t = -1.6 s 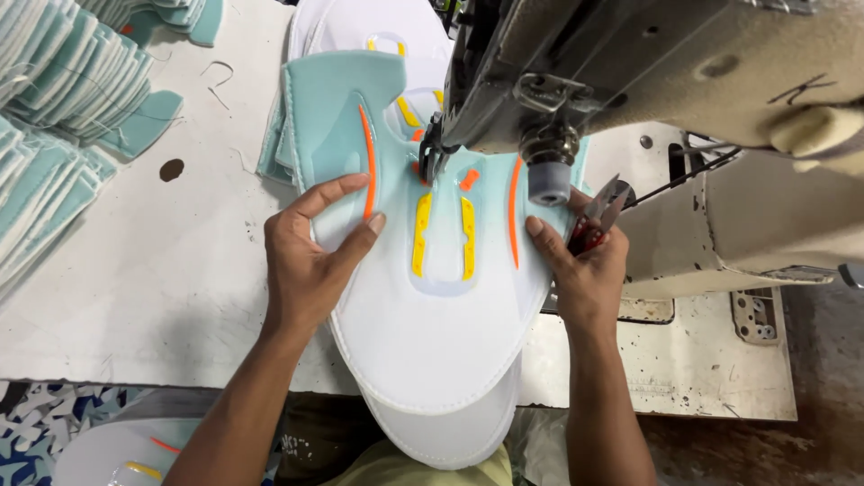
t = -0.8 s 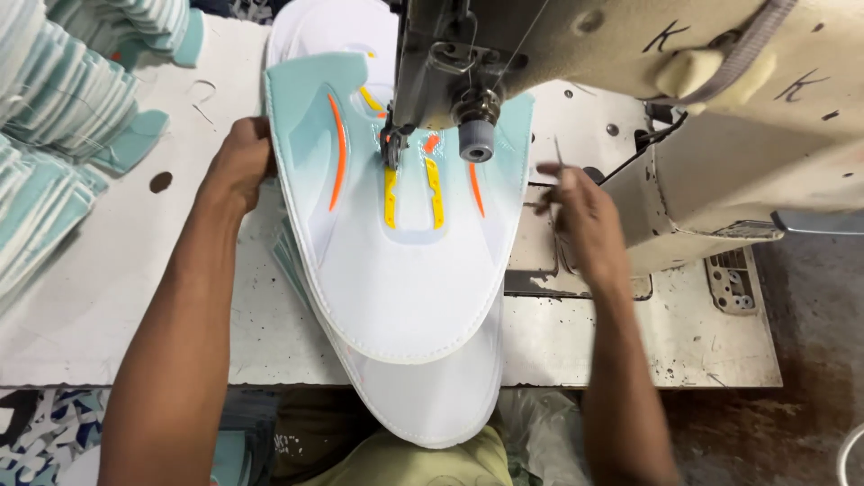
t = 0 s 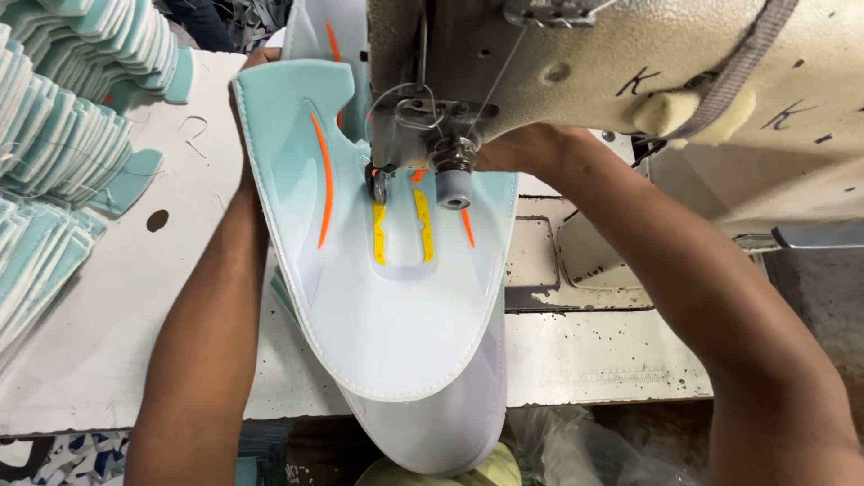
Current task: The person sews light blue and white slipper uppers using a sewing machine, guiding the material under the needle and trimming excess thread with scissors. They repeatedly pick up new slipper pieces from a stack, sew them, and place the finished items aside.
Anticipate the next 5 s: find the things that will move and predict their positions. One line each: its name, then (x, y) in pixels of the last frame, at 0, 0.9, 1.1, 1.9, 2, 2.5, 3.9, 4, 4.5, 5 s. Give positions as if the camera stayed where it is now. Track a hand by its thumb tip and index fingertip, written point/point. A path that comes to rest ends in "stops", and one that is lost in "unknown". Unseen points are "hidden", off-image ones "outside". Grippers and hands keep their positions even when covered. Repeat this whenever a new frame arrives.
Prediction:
red-handled scissors: hidden (547, 251) (537, 234) (538, 187) (539, 192) (466, 325) (572, 246) (561, 257) (553, 260) (560, 205)
blue and white slipper upper: (340, 34) (304, 107) stops
blue and white slipper upper: (402, 229) (421, 249) (416, 235) (415, 193) (416, 191) (441, 202) (427, 243) (420, 240) (416, 214) (421, 185)
left hand: (312, 72)/(293, 65) (377, 323)/(360, 266) (377, 306)/(356, 255) (373, 243)/(363, 198) (371, 235)/(365, 191) (324, 214)/(244, 158) (355, 264)/(300, 184) (346, 282)/(307, 210) (337, 236)/(320, 172) (340, 201)/(323, 143)
right hand: (425, 149)/(425, 132) (499, 267)/(495, 227) (488, 249)/(487, 215) (496, 206)/(496, 191) (494, 210)/(494, 186) (442, 307)/(455, 260) (519, 252)/(529, 215) (512, 263)/(526, 224) (508, 256)/(523, 221) (514, 211)/(526, 182)

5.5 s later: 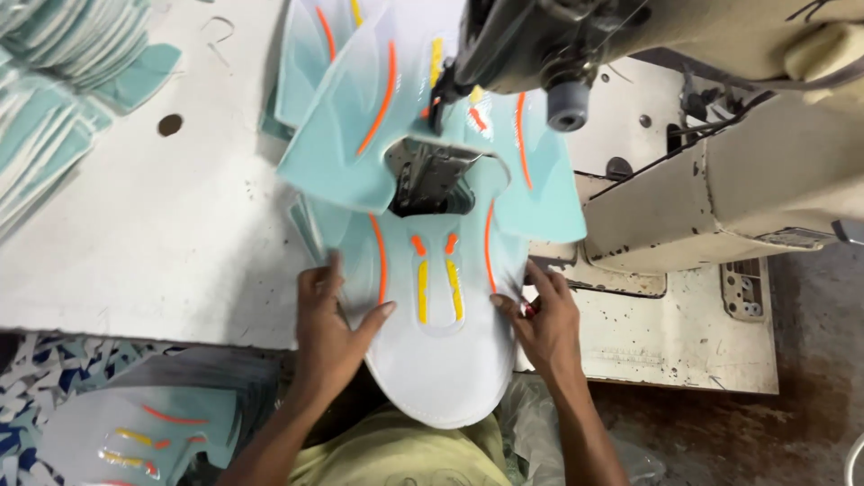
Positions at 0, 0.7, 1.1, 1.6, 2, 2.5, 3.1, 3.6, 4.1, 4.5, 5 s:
red-handled scissors: (527, 306) (577, 350) (623, 401) (586, 254) (583, 227) (591, 177) (622, 137) (610, 154) (598, 171) (587, 186) (582, 142)
blue and white slipper upper: (445, 81) (445, 81) (445, 81) (445, 81) (445, 81) (445, 81) (414, 13) outside outside stops
blue and white slipper upper: (439, 290) (434, 345) (448, 404) (439, 230) (444, 199) (444, 169) (437, 149) (437, 149) (437, 149) (447, 174) (444, 138)
left hand: (382, 302)/(334, 250) (373, 320)/(305, 267) (365, 382)/(336, 331) (379, 209)/(364, 168) (383, 181)/(366, 138) (384, 149)/(358, 105) (313, 27)/(327, 21) outside (269, 7)/outside (405, 237)/(390, 177) (405, 196)/(388, 139)
right hand: (498, 297)/(527, 265) (516, 339)/(566, 282) (566, 377)/(620, 351) (520, 249)/(544, 213) (525, 216)/(545, 183) (528, 176)/(543, 152) (621, 137)/(589, 144) (497, 79)/(501, 62) (563, 76)/(576, 72) (532, 192)/(533, 163) (532, 150)/(533, 130)

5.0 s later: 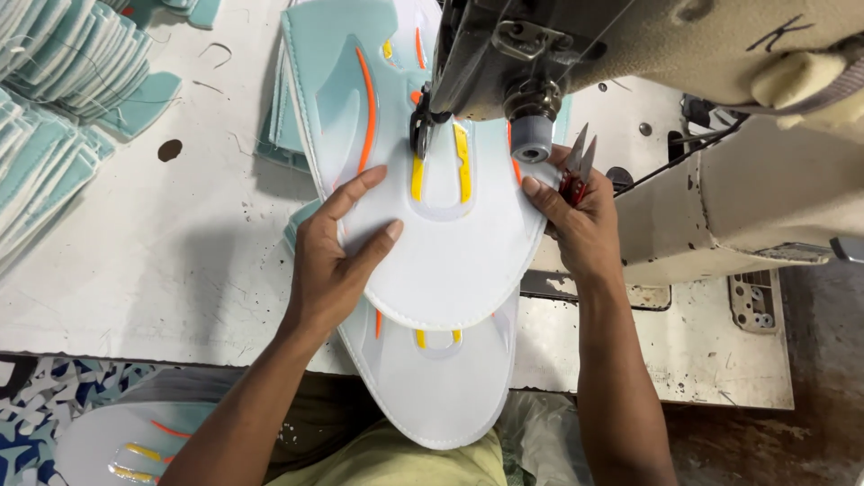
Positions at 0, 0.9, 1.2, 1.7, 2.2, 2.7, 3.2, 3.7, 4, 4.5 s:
red-handled scissors: (578, 169) (580, 209) (514, 276) (534, 260) (555, 243) (576, 226) (584, 199) (588, 149) (600, 211) (520, 327)
blue and white slipper upper: (440, 167) (456, 161) (468, 153) (476, 156) (467, 178) (442, 202) (443, 165) (445, 133) (434, 94) (434, 94)
left hand: (401, 230)/(384, 173) (402, 178)/(412, 123) (366, 130)/(290, 51) (420, 221)/(395, 165) (394, 178)/(409, 123) (356, 224)/(333, 149) (353, 181)/(345, 123) (360, 139)/(343, 79) (244, 186)/(245, 179) (380, 337)/(317, 293)
right hand: (527, 179)/(529, 156) (531, 213)/(530, 191) (477, 266)/(483, 232) (555, 284)/(544, 268) (561, 131)/(564, 127) (532, 222)/(535, 211) (537, 197)/(545, 194) (542, 161)/(545, 148) (568, 220)/(567, 231) (488, 322)/(526, 289)

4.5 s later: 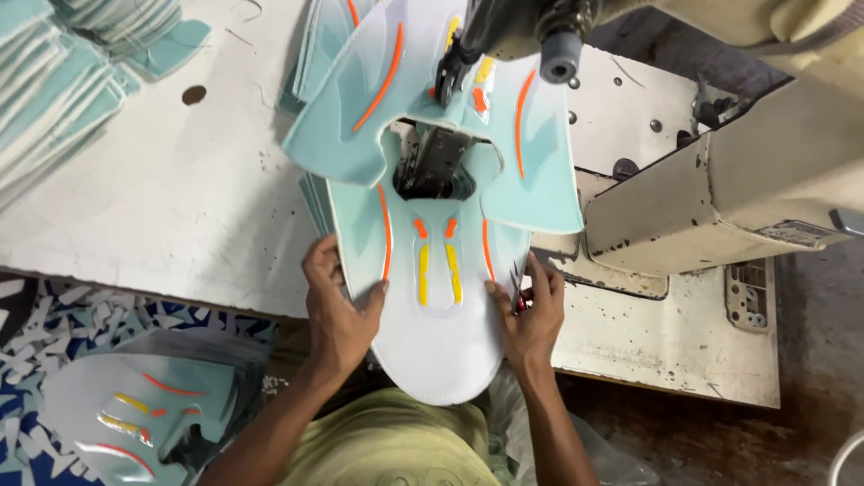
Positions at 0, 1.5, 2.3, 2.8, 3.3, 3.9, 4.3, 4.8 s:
red-handled scissors: (520, 290) (583, 415) (575, 247) (589, 194) (584, 173) (589, 176) (592, 177) (595, 180)
blue and white slipper upper: (463, 57) (463, 57) (463, 57) (463, 57) (463, 57) outside outside outside
blue and white slipper upper: (439, 274) (456, 399) (450, 202) (455, 168) (458, 159) (450, 146) (450, 146) (460, 159)
left hand: (385, 285)/(330, 234) (383, 391)/(382, 365) (394, 162)/(386, 124) (399, 130)/(391, 93) (313, 80)/(311, 68) outside outside (387, 193)/(382, 132)
right hand: (490, 284)/(529, 256) (536, 394)/(537, 382) (513, 233)/(530, 203) (522, 187)/(537, 160) (533, 172)/(545, 148) (545, 70)/(556, 95) (510, 63)/(510, 47) (566, 193)/(572, 159)

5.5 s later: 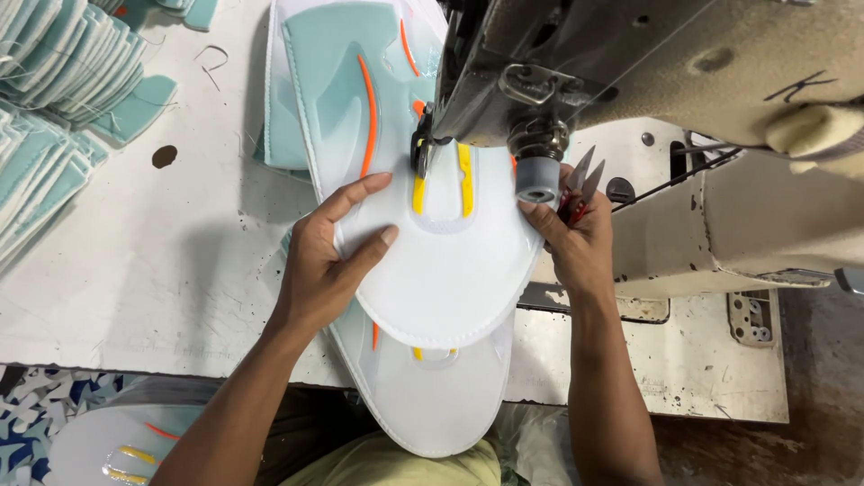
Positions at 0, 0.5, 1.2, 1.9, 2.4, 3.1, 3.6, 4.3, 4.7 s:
red-handled scissors: (579, 189) (581, 177) (499, 299) (549, 276) (587, 259) (588, 205) (597, 310) (611, 467) (572, 323)
blue and white slipper upper: (441, 182) (446, 162) (465, 175) (473, 180) (440, 218) (440, 165) (428, 106) stops
blue and white slipper upper: (435, 358) (435, 358) (435, 358) (435, 358) (435, 358) (435, 358) (431, 335) (457, 465) (432, 301)
left hand: (394, 234)/(388, 178) (397, 198)/(401, 149) (393, 281)/(332, 212) (396, 213)/(397, 158) (354, 231)/(329, 148) (350, 175)/(332, 118) (343, 343)/(302, 292) outside/(356, 465) (364, 267)/(357, 229)
right hand: (526, 201)/(528, 180) (526, 186)/(528, 180) (463, 283)/(479, 245) (571, 115)/(579, 98) (535, 258)/(555, 216) (534, 211)/(546, 184) (507, 309)/(526, 292) (538, 419)/(554, 411) (506, 316)/(527, 276)

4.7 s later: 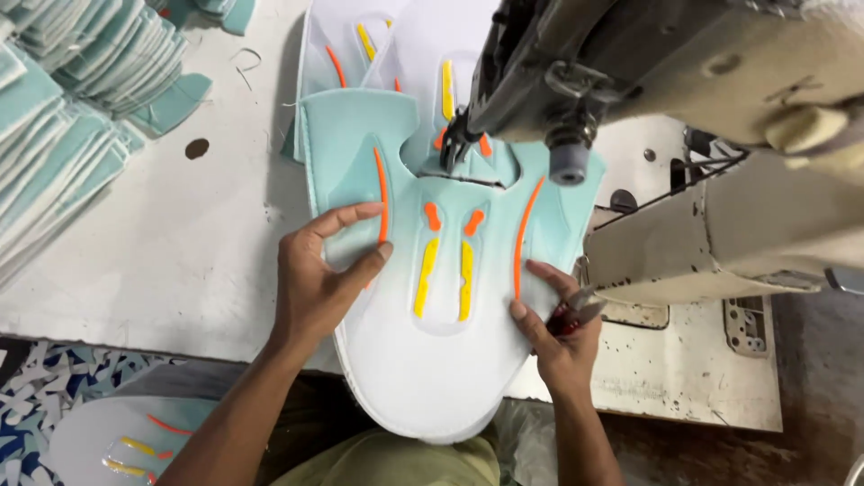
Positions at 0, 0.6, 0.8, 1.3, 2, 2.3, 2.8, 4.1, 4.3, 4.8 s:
red-handled scissors: (574, 313) (582, 265) (585, 254) (597, 243) (612, 229) (618, 223) (579, 218) (584, 197) (576, 216) (504, 299)
blue and white slipper upper: (459, 89) (459, 89) (459, 89) (443, 30) (442, 10) (397, 31) stops
blue and white slipper upper: (447, 279) (451, 230) (457, 221) (451, 205) (451, 205) (451, 205) (452, 204) (467, 164) (467, 163) (491, 179)
left hand: (386, 247)/(381, 213) (395, 201)/(388, 165) (390, 184)/(372, 139) (332, 51)/(360, 52) (345, 39)/(351, 42) (293, 101)/(236, 65) (412, 246)/(394, 192) (425, 169)/(425, 116) (425, 161)/(430, 108) (395, 217)/(335, 147)
right hand: (512, 304)/(532, 269) (520, 259)/(540, 224) (522, 249)/(542, 219) (560, 156)/(563, 156) (542, 123)/(541, 107) (579, 209)/(589, 193) (529, 224)/(536, 204) (535, 200)/(539, 176) (525, 210)/(529, 193) (470, 281)/(479, 249)

